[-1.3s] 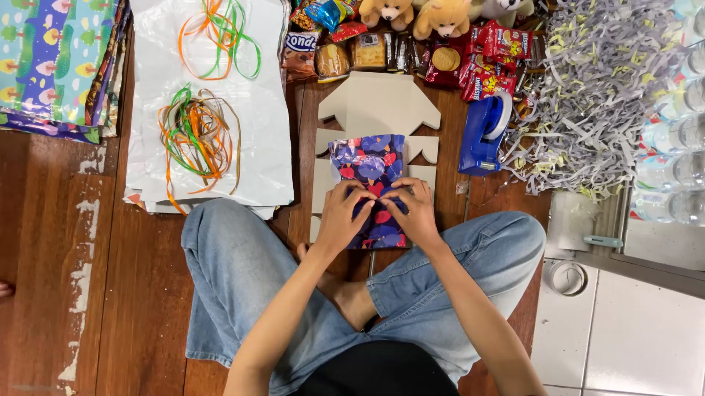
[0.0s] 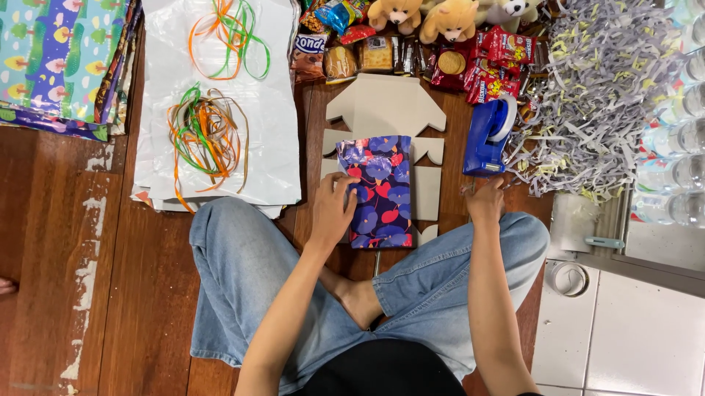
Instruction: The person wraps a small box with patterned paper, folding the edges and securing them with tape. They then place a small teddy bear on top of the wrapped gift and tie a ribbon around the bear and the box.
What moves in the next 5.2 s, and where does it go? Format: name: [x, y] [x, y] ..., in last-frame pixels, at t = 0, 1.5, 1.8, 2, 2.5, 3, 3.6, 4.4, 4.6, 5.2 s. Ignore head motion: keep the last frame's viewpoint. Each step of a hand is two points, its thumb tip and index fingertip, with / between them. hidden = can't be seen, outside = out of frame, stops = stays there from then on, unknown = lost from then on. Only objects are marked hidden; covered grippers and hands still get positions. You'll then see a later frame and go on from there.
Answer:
left hand: [353, 190]/[359, 181] [367, 197]/[367, 190] stops
right hand: [470, 187]/[489, 186] [412, 179]/[413, 191] [401, 187]/[410, 194] stops

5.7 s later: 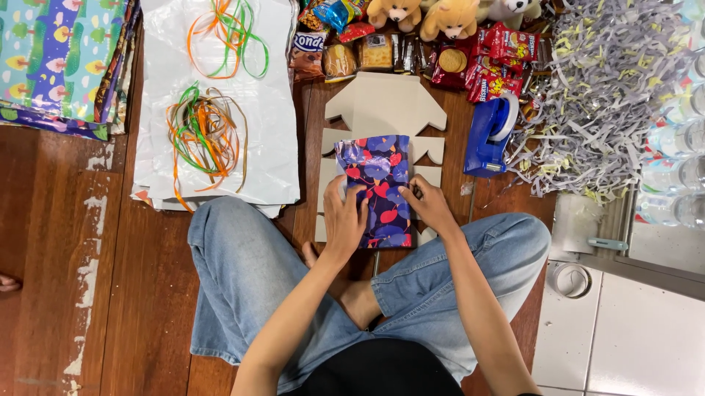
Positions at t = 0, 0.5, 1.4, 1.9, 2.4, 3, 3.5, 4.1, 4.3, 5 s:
left hand: [367, 198]/[365, 190] [373, 186]/[365, 188] [366, 194]/[370, 195] [368, 199]/[368, 197] [373, 192]/[373, 200] [373, 204]/[372, 212] [393, 223]/[399, 214] [372, 208]/[384, 197] [369, 206]/[381, 198] [368, 205]/[368, 195]
right hand: [401, 188]/[411, 195] [401, 188]/[411, 195] [401, 189]/[410, 196] [401, 187]/[410, 195] [401, 187]/[411, 195] [401, 186]/[409, 195] [409, 185]/[410, 189] [390, 202]/[389, 198] [393, 203]/[393, 202] [387, 206]/[390, 205]

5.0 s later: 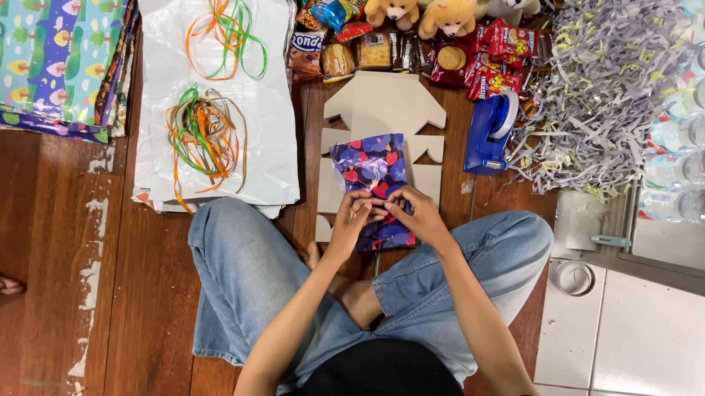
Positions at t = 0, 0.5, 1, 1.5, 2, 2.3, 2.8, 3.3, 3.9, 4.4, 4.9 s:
small box in purple patterned wrapping paper: [376, 190] [376, 190] [376, 190] [376, 190] [374, 193] [378, 181] [382, 219] [391, 236] [378, 251] [390, 247] [388, 241]
left hand: [368, 204]/[368, 195] [367, 202]/[370, 193] [360, 198]/[368, 194] [336, 190]/[344, 187] [345, 192]/[341, 180] [355, 195]/[345, 170] [362, 234]/[334, 207] [370, 258]/[348, 208] [370, 263]/[356, 228] [358, 263]/[353, 235] [364, 252]/[368, 227]
right hand: [387, 205]/[390, 204] [392, 206]/[392, 204] [471, 192]/[471, 196] [470, 192]/[474, 198] [410, 184]/[406, 173] [409, 187]/[409, 165] [389, 249]/[397, 218] [363, 266]/[361, 263] [370, 224]/[367, 218] [383, 277]/[380, 270] [404, 212]/[402, 192]

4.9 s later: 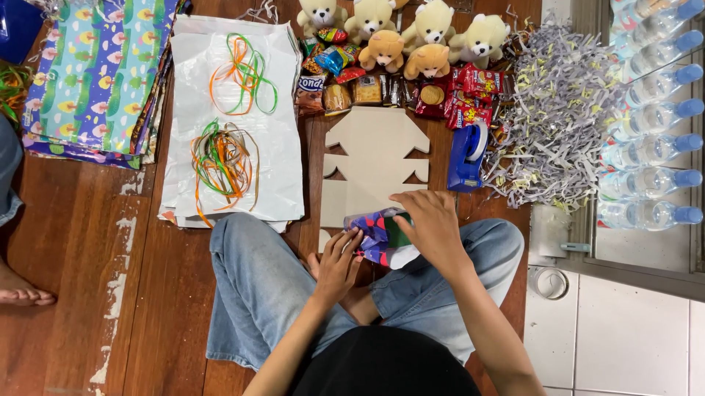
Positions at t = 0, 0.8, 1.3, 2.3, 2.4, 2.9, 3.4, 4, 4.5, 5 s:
small box in purple patterned wrapping paper: [381, 238] [392, 218] [392, 223] [385, 227] [385, 227] [384, 226] [385, 227] [383, 230] [385, 228] [383, 221]
left hand: [360, 256]/[363, 232] [371, 242]/[372, 224] [365, 241]/[371, 221] [367, 244]/[375, 225] [368, 245]/[376, 226] [372, 244]/[376, 228] [372, 246]/[370, 222] [373, 238]/[375, 227] [368, 244]/[356, 229] [362, 238]/[359, 231]
right hand: [395, 216]/[392, 198] [397, 242]/[401, 240] [430, 244]/[430, 222] [398, 248]/[394, 232] [396, 245]/[394, 235] [397, 240]/[402, 236] [398, 237]/[403, 240] [395, 243]/[410, 226] [403, 240]/[420, 225] [402, 239]/[402, 234]

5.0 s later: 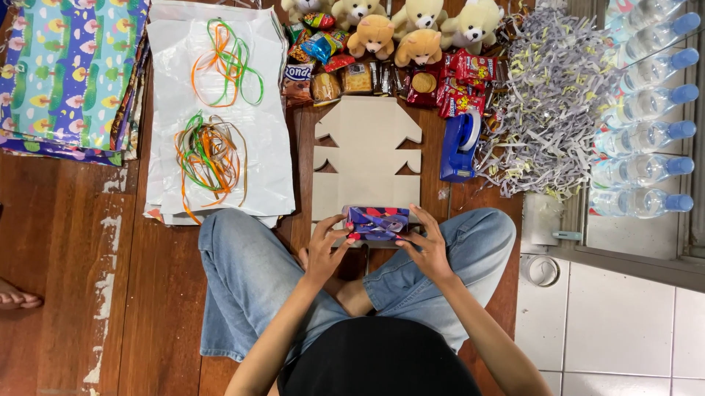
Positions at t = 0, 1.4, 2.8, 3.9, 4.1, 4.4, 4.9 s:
left hand: [355, 238]/[352, 231] [371, 225]/[367, 223] [374, 216]/[365, 226] [372, 214]/[363, 215] [371, 214]/[372, 214] [368, 216]/[377, 204] [380, 239]/[374, 200]
right hand: [396, 238]/[397, 233] [386, 229]/[391, 210] [393, 215]/[397, 221] [394, 211]/[392, 210] [393, 213]/[382, 212] [393, 213]/[381, 205] [393, 209]/[383, 199]

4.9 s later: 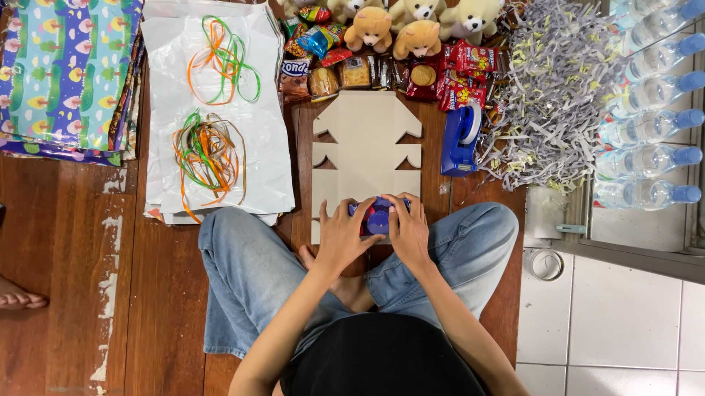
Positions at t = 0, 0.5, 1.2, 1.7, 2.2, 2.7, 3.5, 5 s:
small box in purple patterned wrapping paper: [378, 217] [380, 221] [361, 172] stops
left hand: [380, 237]/[373, 198] [370, 243]/[369, 204] [360, 202]/[363, 175] [362, 215]/[361, 203] [366, 202]/[347, 176] stops
right hand: [393, 208]/[382, 198] [372, 243]/[379, 203] [377, 197]/[370, 175] [390, 218]/[372, 200] [389, 216]/[373, 200] [477, 153]/[477, 154] [469, 149]/[468, 159] [461, 169]/[462, 174]

